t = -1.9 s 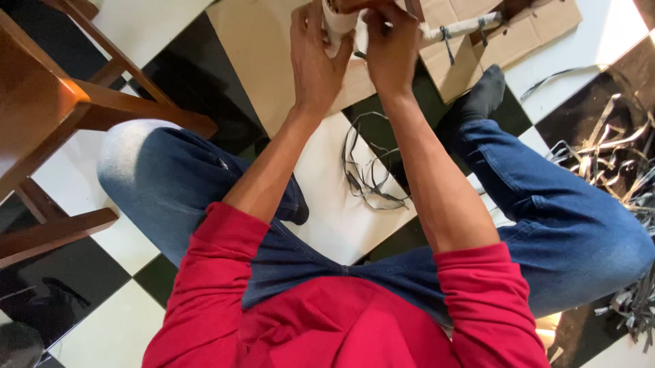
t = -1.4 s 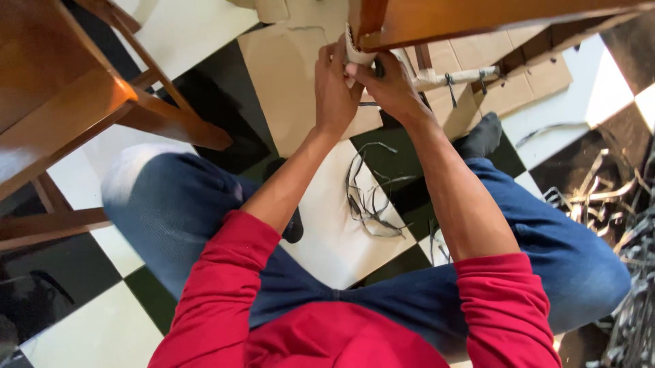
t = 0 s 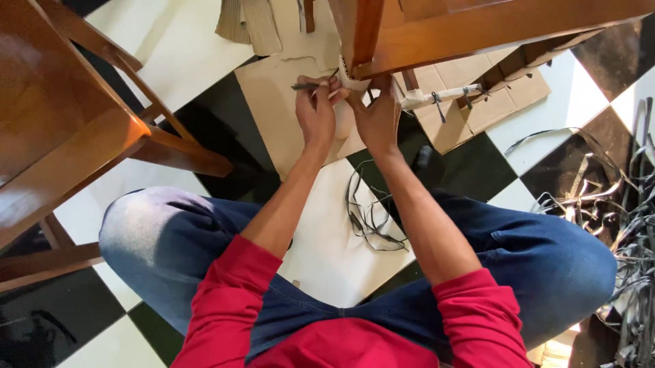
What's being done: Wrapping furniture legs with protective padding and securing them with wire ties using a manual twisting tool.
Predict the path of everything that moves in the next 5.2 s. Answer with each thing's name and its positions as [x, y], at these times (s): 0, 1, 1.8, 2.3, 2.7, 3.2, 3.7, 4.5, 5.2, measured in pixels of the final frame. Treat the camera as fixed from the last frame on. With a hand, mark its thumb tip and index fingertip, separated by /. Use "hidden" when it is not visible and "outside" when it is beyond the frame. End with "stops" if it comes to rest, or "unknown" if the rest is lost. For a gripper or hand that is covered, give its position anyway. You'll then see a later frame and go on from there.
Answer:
short dark gray plastic tie: [315, 85] [333, 104] [341, 90] [352, 99] [351, 101] [354, 103] [353, 101] [353, 88] [352, 89]
left hand: [324, 83]/[327, 84] [334, 101]/[338, 96] [353, 109]/[356, 112] [343, 101]/[353, 86] [344, 89]/[339, 90] [346, 91]/[343, 102] [343, 92]/[341, 101] [350, 90]/[353, 93] [325, 83]/[324, 84]
right hand: [340, 87]/[370, 72] [364, 102]/[352, 87] [355, 90]/[348, 84] [353, 104]/[349, 98] [352, 102]/[353, 96] [350, 96]/[351, 99] [349, 97]/[349, 100] [360, 93]/[357, 91] [383, 91]/[370, 94]

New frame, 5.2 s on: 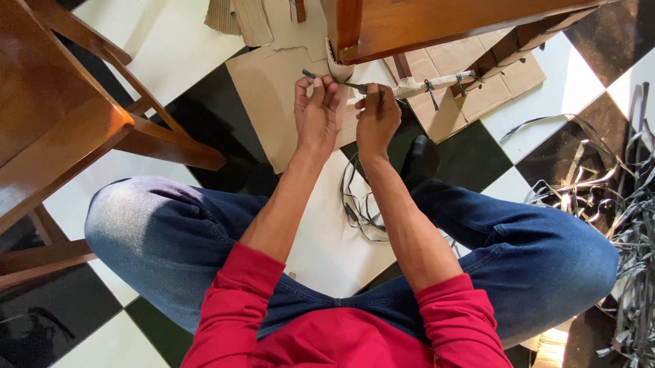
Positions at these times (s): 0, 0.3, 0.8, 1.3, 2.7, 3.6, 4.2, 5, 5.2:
left hand: [316, 78]/[315, 79] [306, 76]/[303, 77] [314, 77]/[315, 79] [316, 78]/[316, 77] [334, 83]/[337, 88] [335, 81]/[337, 90] [343, 89]/[341, 89] [340, 87]/[345, 82] [332, 81]/[334, 79]
right hand: [377, 84]/[363, 88] [380, 81]/[368, 87] [346, 88]/[356, 77] [357, 83]/[353, 96] [341, 96]/[337, 98] [333, 97]/[335, 109] [348, 86]/[342, 92] [351, 80]/[341, 90] [360, 82]/[349, 91]

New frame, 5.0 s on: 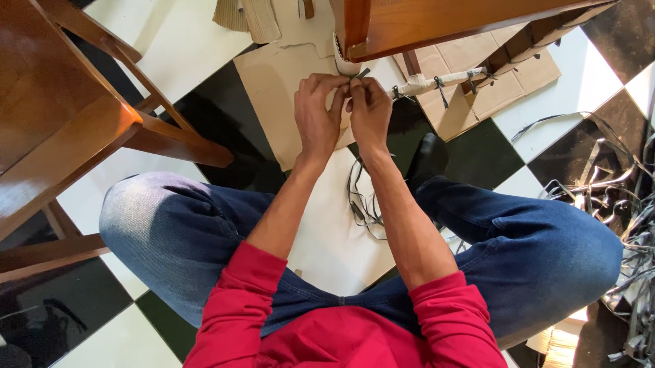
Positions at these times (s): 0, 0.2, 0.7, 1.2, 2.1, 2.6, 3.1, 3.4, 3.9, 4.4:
short dark gray plastic tie: hidden hidden hidden hidden [381, 118] [360, 76] [360, 73] [328, 72] [323, 84] [322, 89]
left hand: [345, 86]/[350, 81] [337, 80]/[338, 78] [332, 80]/[331, 75] [330, 109]/[327, 95] [315, 121]/[316, 110] [320, 76]/[332, 52] [325, 65]/[328, 63] [316, 82]/[323, 74] [315, 101]/[320, 101] [307, 112]/[316, 110]
right hand: [356, 79]/[345, 89] [364, 81]/[353, 90] [368, 78]/[360, 85] [379, 151]/[378, 155] [378, 129]/[384, 123] [365, 82]/[354, 72] [364, 74]/[355, 62] [365, 74]/[365, 67] [356, 108]/[345, 95] [349, 97]/[340, 90]

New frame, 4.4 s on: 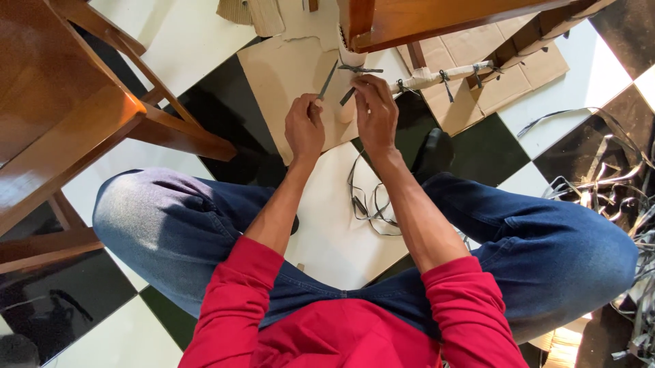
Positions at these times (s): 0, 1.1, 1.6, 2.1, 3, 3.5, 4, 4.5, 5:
short dark gray plastic tie: [330, 80] [344, 87] [347, 86] [345, 87] [348, 81] [349, 81] [352, 88] [350, 82] [348, 82]
left hand: [313, 104]/[323, 102] [331, 90]/[344, 74] [341, 88]/[341, 87] [343, 86]/[341, 100] [335, 79]/[335, 84] [326, 74]/[328, 77] [322, 82]/[320, 80] [324, 80]/[326, 79] [332, 76]/[329, 77]
right hand: [358, 88]/[348, 81] [346, 90]/[345, 87] [348, 97]/[346, 88] [351, 96]/[346, 91] [370, 86]/[363, 88] [373, 91]/[366, 94] [380, 86]/[373, 89] [361, 88]/[359, 88] [363, 87]/[354, 90]

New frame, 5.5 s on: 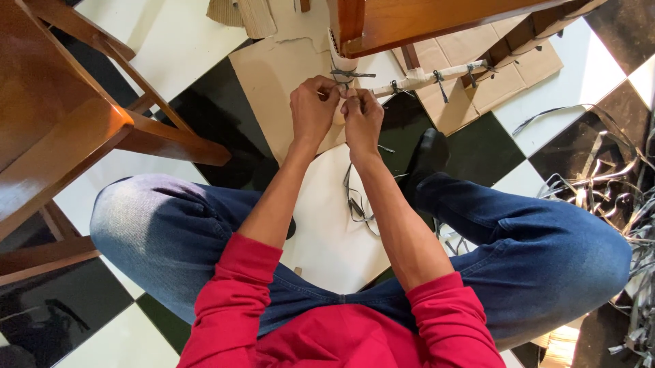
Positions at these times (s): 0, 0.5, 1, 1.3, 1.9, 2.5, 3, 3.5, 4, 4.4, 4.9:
small bunch of dark plastic strips: [359, 204] [359, 204] [359, 204] [359, 204] [359, 204] [359, 204] [359, 204] [359, 204] [359, 204] [371, 196] [363, 165]
left hand: [337, 90]/[337, 90] [335, 90]/[337, 89] [340, 90]/[338, 93] [340, 92]/[337, 96] [337, 92]/[332, 93] [337, 96]/[338, 93] [332, 96]/[331, 94] [327, 93]/[327, 90] [321, 144]/[317, 143] [348, 207]/[328, 197] [347, 168]/[346, 152]
right hand: [350, 93]/[340, 95] [340, 97]/[333, 99] [334, 97]/[334, 103] [341, 95]/[338, 99] [348, 88]/[340, 94] [346, 88]/[339, 95] [348, 91]/[339, 96] [354, 92]/[344, 95] [404, 152]/[410, 153] [364, 213]/[383, 208] [357, 161]/[359, 156]

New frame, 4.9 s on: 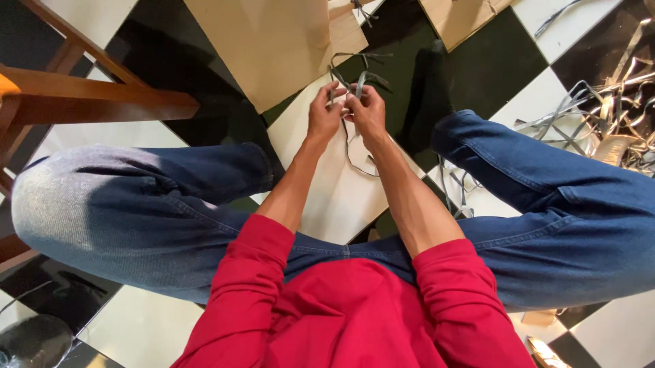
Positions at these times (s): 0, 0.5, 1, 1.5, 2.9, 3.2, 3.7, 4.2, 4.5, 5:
short dark gray plastic tie: [360, 84] [360, 73] [307, 72] [298, 70] [282, 23] [287, 30] [289, 36] [292, 38] [296, 42] [297, 52]
small bunch of dark plastic strips: [350, 102] [332, 91] [329, 149] stops
left hand: [339, 104]/[336, 83] [322, 105]/[311, 95] [318, 77]/[319, 77] [269, 60]/[280, 62] [276, 41]/[284, 35] [281, 48]/[289, 44] [285, 63]/[292, 55] [296, 69]/[303, 64] [302, 68]/[304, 64] [291, 60]/[300, 43]
right hand: [349, 94]/[352, 87] [359, 85]/[355, 84] [326, 95]/[322, 98] [345, 85]/[340, 90] [319, 38]/[317, 38] [310, 52]/[314, 51] [300, 53]/[300, 46] [308, 37]/[299, 29] [303, 47]/[290, 38] [299, 50]/[297, 54]

